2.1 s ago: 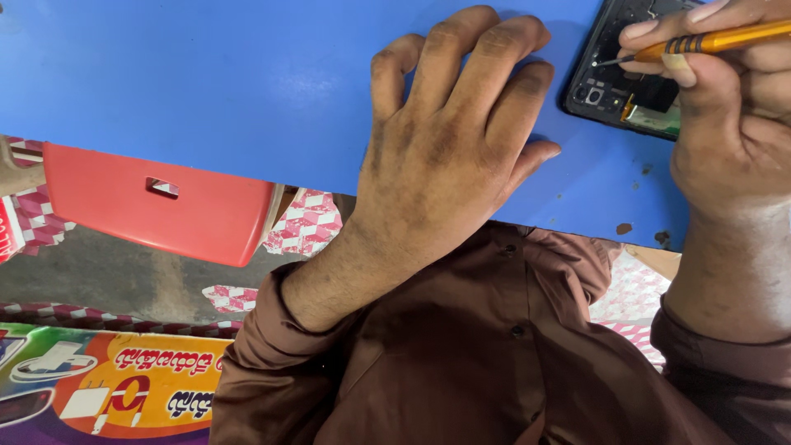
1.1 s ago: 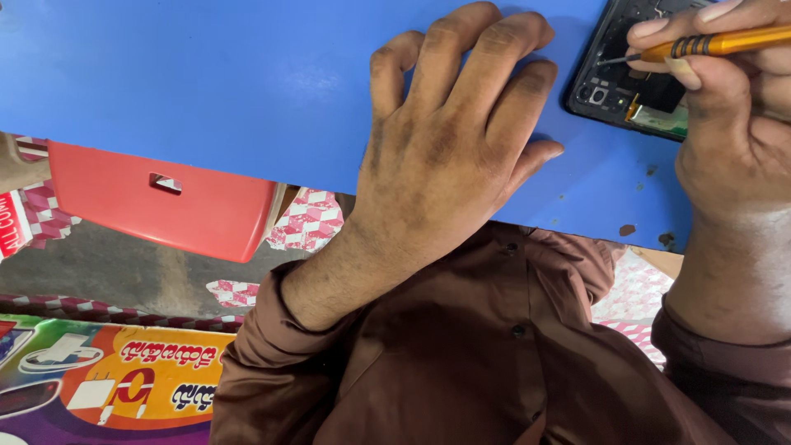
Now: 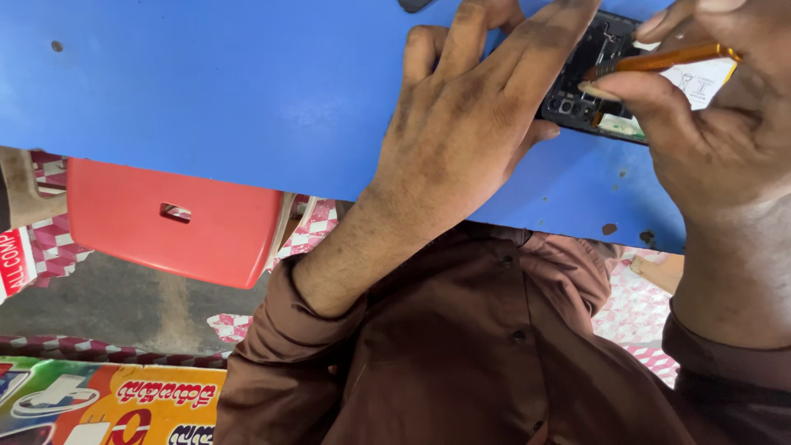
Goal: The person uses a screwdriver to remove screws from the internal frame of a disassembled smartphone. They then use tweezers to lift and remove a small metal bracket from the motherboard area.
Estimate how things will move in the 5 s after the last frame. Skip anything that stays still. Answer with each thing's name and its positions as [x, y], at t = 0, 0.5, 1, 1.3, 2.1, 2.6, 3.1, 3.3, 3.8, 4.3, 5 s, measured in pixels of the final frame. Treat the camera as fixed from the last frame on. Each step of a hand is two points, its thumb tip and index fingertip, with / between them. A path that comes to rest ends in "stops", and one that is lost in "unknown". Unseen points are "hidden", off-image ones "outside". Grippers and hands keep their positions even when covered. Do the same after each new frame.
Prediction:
orange precision screwdriver: [661, 58] [656, 54] [665, 57] [642, 70] [654, 56] [645, 62] [674, 43] [674, 49] [641, 46] [656, 54] [646, 49]
left hand: [554, 127]/[581, 1] [553, 131]/outside [551, 130]/[584, 0] [548, 130]/outside [552, 126]/outside [552, 127]/outside [560, 131]/outside [557, 133]/outside [552, 131]/[594, 2] [554, 133]/[591, 4] [558, 131]/outside
right hand: [616, 74]/[674, 9] [622, 80]/[692, 11] [617, 80]/[699, 3] [595, 91]/[685, 15] [604, 73]/[705, 3] [614, 68]/[703, 6] [632, 52]/outside [619, 59]/outside [607, 73]/outside [592, 76]/[709, 5] [578, 80]/outside

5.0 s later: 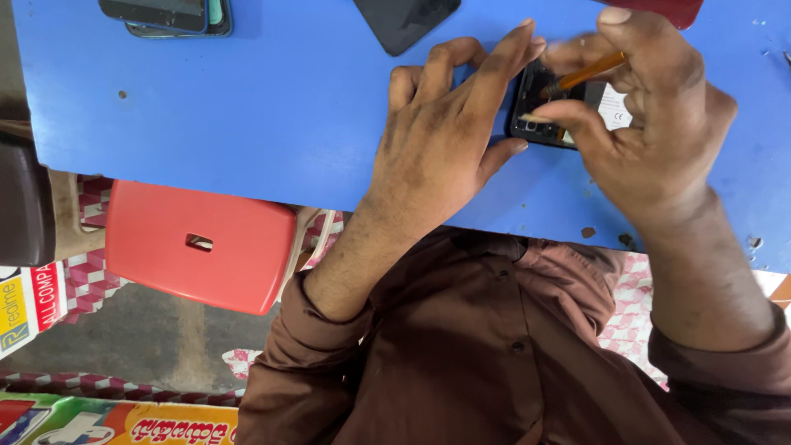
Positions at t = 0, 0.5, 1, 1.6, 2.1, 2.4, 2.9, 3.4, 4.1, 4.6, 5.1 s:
right hand: [535, 102]/[609, 32] [536, 97]/[588, 45] [549, 90]/[622, 32] [537, 97]/[604, 40] [559, 83]/[618, 22] [550, 90]/[636, 35] [565, 83]/[626, 12] [549, 98]/[614, 37] [549, 85]/[610, 30] [573, 67]/[595, 47] [559, 86]/[604, 42]

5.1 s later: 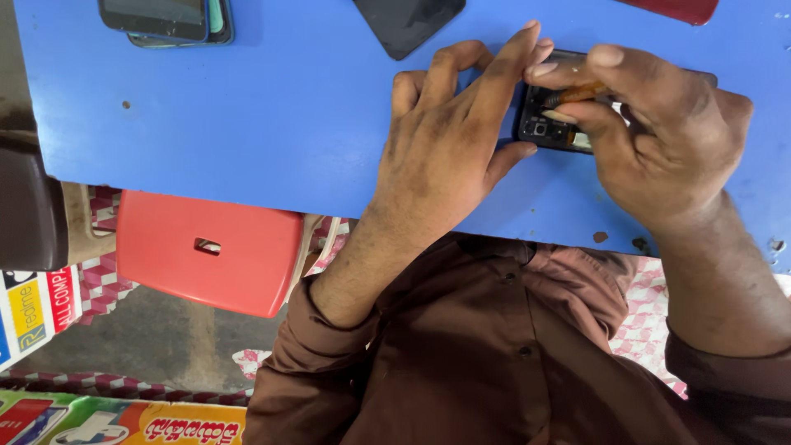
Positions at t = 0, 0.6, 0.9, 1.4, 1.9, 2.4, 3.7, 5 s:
orange precision screwdriver: [576, 94] [592, 93] [591, 91] [585, 94] [592, 89] [613, 85] [604, 84] outside
left hand: [534, 152]/[535, 26] [535, 156]/[536, 25] [535, 156]/[541, 28] [536, 155]/[541, 25] [536, 153]/[534, 21] [534, 152]/[536, 23] [541, 155]/[547, 21] [545, 159]/[559, 19]
right hand: [560, 97]/[604, 54] [558, 115]/[617, 46] [557, 99]/[622, 53] [573, 88]/[607, 50] [551, 109]/[618, 45] [559, 97]/[639, 40] [589, 75]/[614, 52] outside

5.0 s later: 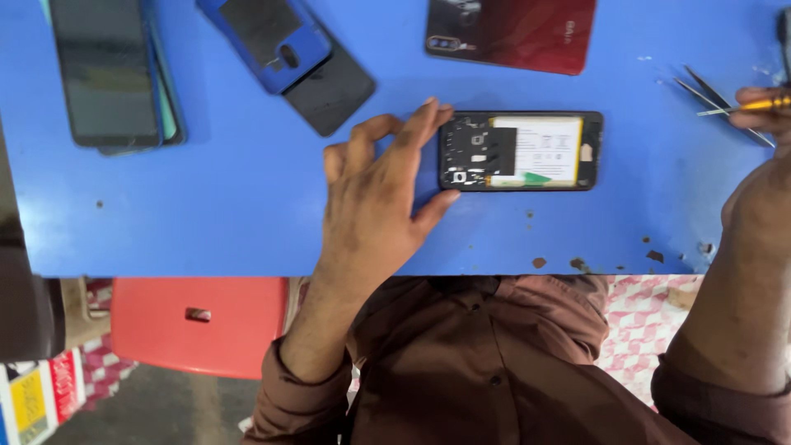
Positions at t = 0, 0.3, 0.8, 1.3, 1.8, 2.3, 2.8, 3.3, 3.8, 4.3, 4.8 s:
orange precision screwdriver: [760, 105] outside [781, 72] [770, 73] [767, 80] [752, 97] [730, 89] [730, 92] stops
left hand: [455, 200]/[424, 99] [457, 197]/[437, 96] [460, 195]/[440, 92] [460, 194]/[438, 92] [459, 193]/[435, 92] stops
right hand: outside/[764, 111] [790, 84]/outside [781, 68]/outside [774, 71]/outside [775, 71]/outside [755, 98]/[755, 87] [729, 80]/outside [727, 98]/outside [730, 98]/outside [730, 104]/outside [738, 105]/[783, 76]

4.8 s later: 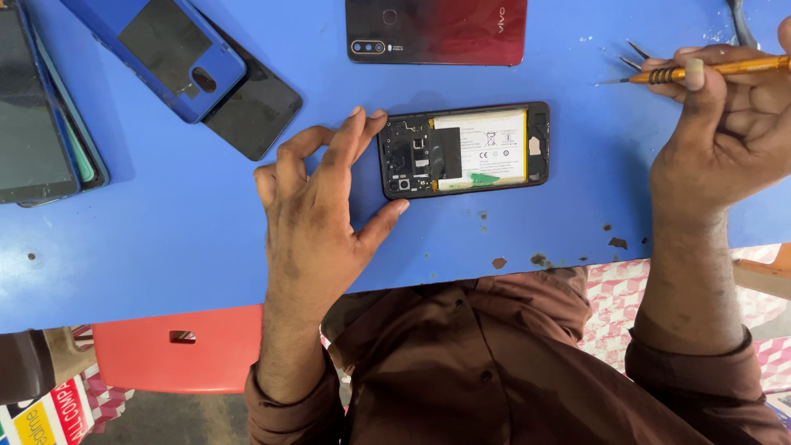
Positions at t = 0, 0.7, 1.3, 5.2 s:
right hand: [705, 80]/[752, 44] [695, 89]/[763, 37] [704, 74]/[701, 69] unknown

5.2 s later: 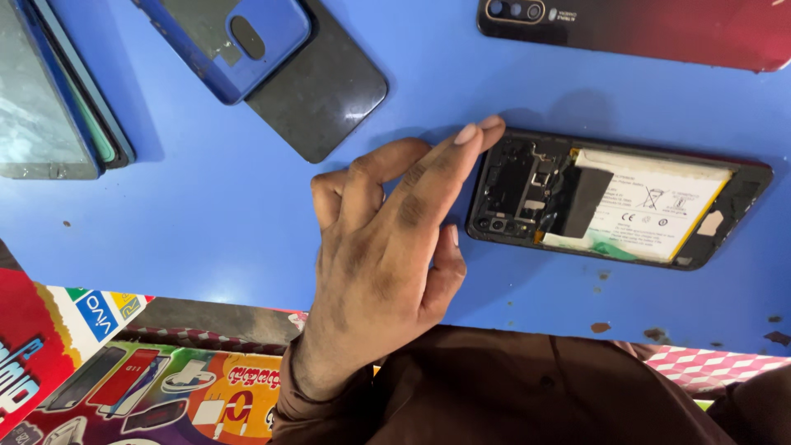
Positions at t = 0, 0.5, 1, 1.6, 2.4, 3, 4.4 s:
left hand: [443, 222]/[460, 127] [455, 225]/[450, 139] [458, 230]/[467, 140] [460, 220]/[473, 132] [469, 207]/[470, 116] [474, 208]/[473, 121] [476, 217]/[473, 133]

